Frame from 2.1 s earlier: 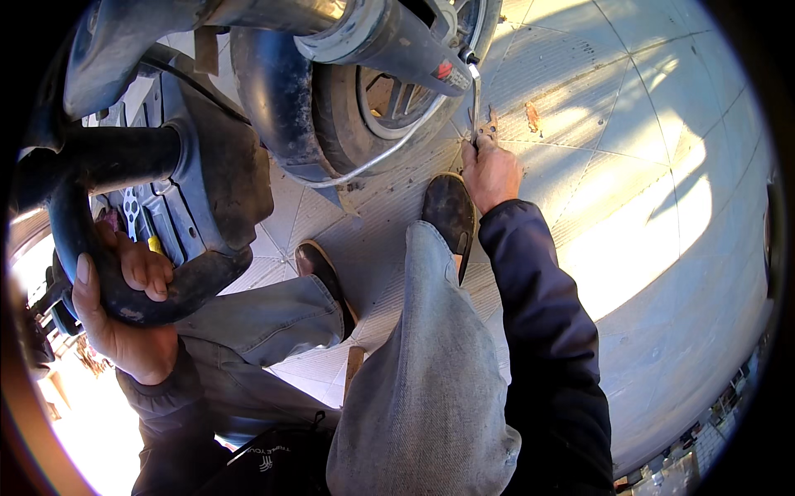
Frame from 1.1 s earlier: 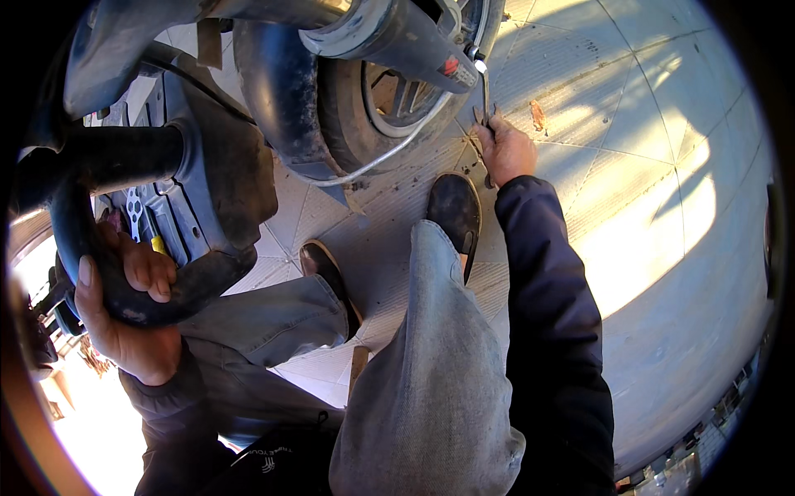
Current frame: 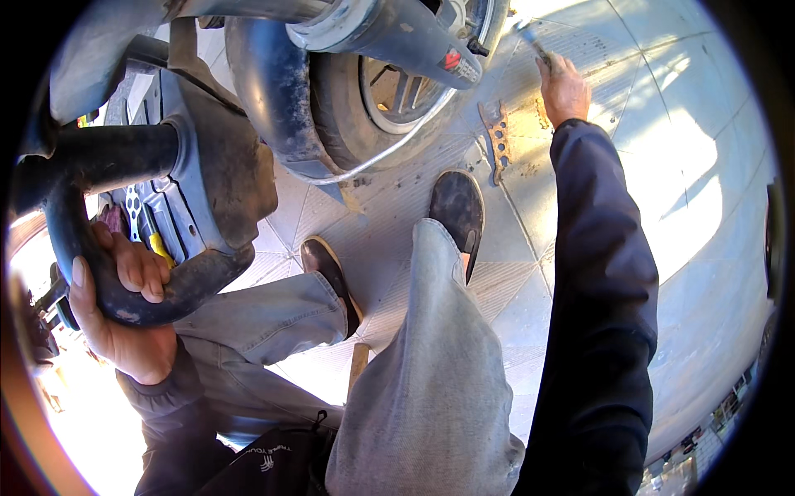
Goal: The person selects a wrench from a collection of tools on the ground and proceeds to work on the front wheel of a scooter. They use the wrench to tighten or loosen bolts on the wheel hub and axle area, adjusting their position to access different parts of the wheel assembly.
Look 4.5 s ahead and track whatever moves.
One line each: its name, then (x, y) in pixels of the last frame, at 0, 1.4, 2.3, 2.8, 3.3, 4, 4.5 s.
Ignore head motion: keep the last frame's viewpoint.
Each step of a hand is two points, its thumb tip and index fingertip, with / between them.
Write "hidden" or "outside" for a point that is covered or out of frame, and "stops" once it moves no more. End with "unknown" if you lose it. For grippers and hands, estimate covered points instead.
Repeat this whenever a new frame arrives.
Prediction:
silver offset ring wrench: (537, 47) (477, 121) (501, 77) (500, 74) (504, 114) (479, 117) (490, 100)
right hand: (542, 63)/(550, 58) (456, 168)/(460, 185) (503, 96)/(512, 95) (505, 84)/(512, 83) (481, 153)/(481, 167) (456, 167)/(461, 178) (479, 136)/(487, 135)

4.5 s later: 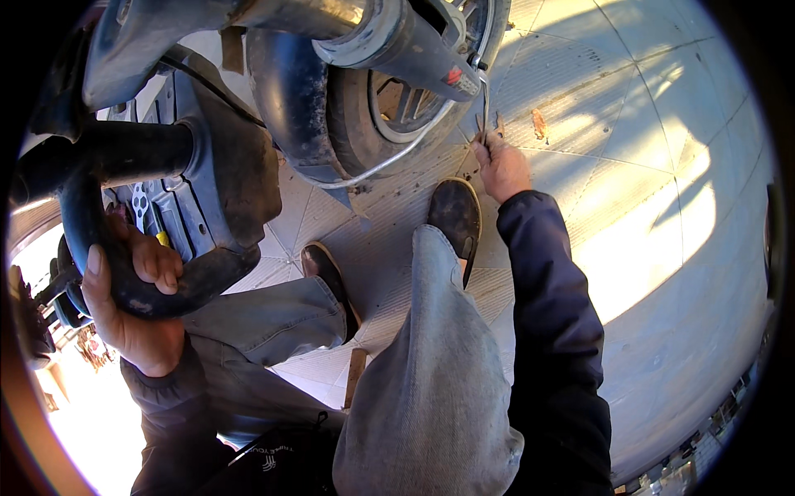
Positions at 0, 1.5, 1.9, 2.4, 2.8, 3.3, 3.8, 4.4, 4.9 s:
silver offset ring wrench: (484, 112) (535, 94) (496, 173) (531, 163) (569, 90) (603, 255) (675, 491) (676, 296) (571, 350)
left hand: (89, 254)/(124, 219) (88, 264)/(123, 226) (109, 235)/(142, 239) (156, 263)/(171, 213) (173, 262)/(171, 218) (136, 182)/(156, 180) (143, 175)/(165, 178) (118, 219)/(136, 214) (157, 223)/(162, 225)
right hand: (474, 146)/(482, 145) (521, 118)/(528, 120) (457, 198)/(455, 210) (507, 190)/(505, 203) (547, 101)/(539, 121) (576, 272)/(559, 281) (649, 493)/(622, 485) (629, 373)/(608, 380) (546, 391)/(539, 399)

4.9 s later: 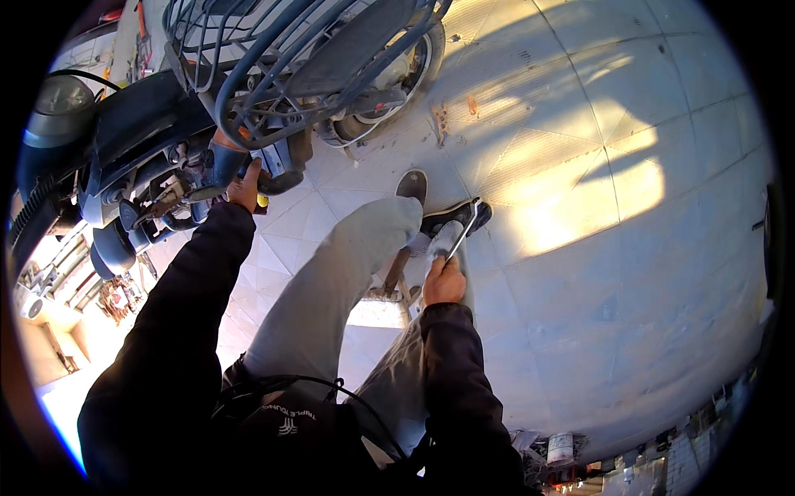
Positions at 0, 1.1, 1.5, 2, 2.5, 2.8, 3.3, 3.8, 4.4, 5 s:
silver offset ring wrench: (461, 236) (593, 258) (672, 184) (674, 53) outside outside outside (395, 10) (412, 19) (426, 27)
left hand: (258, 162)/(257, 163) (302, 206)/(289, 204) (481, 135)/(467, 115) outside outside outside outside outside (533, 33)/(508, 7) (567, 94)/(544, 63)
right hand: (442, 255)/(444, 264) (594, 288)/(595, 285) (680, 216)/(678, 225) (699, 82)/(700, 98) outside outside outside (413, 13)/(418, 19) (435, 20)/(431, 23) (437, 21)/(441, 25)

